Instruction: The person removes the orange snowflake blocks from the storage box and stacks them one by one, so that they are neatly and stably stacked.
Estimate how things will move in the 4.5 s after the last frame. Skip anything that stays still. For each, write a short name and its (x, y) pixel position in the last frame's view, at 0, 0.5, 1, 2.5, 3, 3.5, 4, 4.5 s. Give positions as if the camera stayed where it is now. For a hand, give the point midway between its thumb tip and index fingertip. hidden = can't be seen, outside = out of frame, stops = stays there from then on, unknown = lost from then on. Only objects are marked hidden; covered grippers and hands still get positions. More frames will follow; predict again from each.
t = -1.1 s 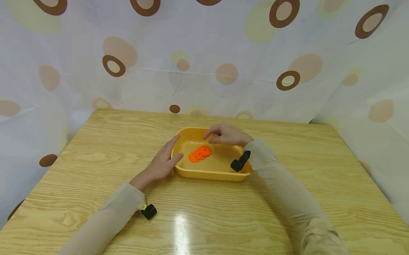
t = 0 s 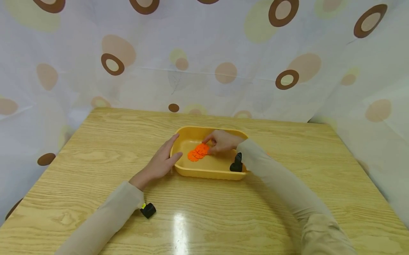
orange snowflake block: (203, 149) (202, 148) (203, 147) (204, 147) (205, 142) (207, 134) (216, 133) (225, 135)
right hand: (209, 148) (209, 147) (210, 147) (212, 142) (215, 139) (217, 133) (225, 131) (235, 133)

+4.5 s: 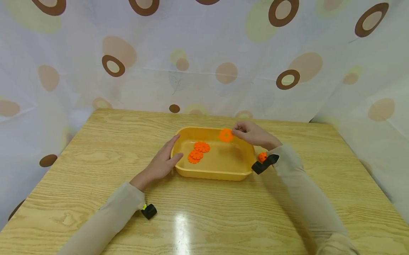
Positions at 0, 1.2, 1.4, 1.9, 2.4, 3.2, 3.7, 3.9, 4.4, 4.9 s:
orange snowflake block: (226, 135) (249, 140) (253, 140) (262, 142) (267, 152) (266, 156) stops
right hand: (236, 134) (257, 139) (261, 139) (270, 141) (274, 150) (274, 152) (271, 147) (268, 145) (264, 138) (258, 133)

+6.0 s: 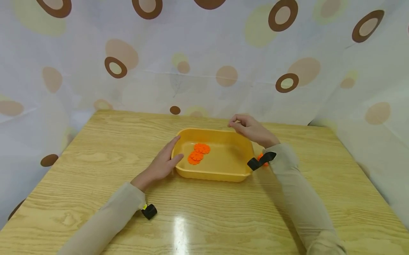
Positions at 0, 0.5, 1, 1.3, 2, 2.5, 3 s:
right hand: (232, 126) (220, 130) (211, 134) (208, 140) (207, 147) (207, 147) unknown

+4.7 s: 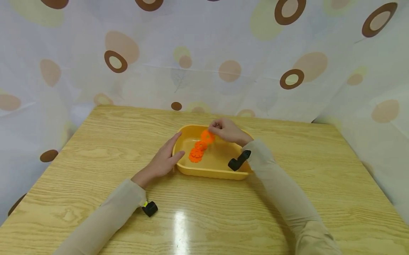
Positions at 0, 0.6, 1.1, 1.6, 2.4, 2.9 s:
orange snowflake block: (207, 137) (214, 133) (225, 135) (243, 139) (263, 142) hidden
right hand: (213, 130) (220, 127) (232, 130) (248, 133) (268, 137) unknown

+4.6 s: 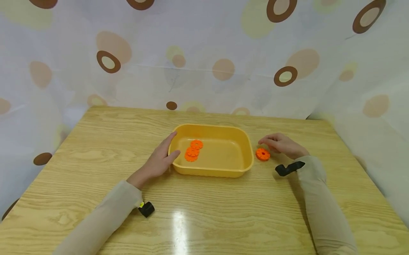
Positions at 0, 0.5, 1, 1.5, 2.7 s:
right hand: (262, 141) (251, 132) (230, 131) (214, 130) unknown

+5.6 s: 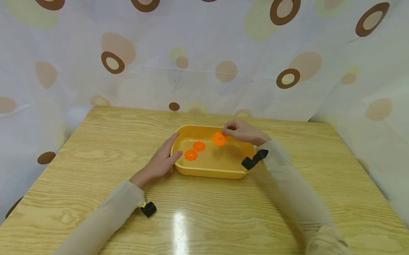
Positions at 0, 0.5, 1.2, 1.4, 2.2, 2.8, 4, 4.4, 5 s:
orange snowflake block: (219, 140) (238, 138) (255, 143) (259, 143) (266, 152) (265, 153) (264, 154) (264, 154) hidden
right hand: (226, 135) (245, 134) (261, 139) (266, 139) (270, 147) (268, 148) (254, 133) (235, 128) (216, 133)

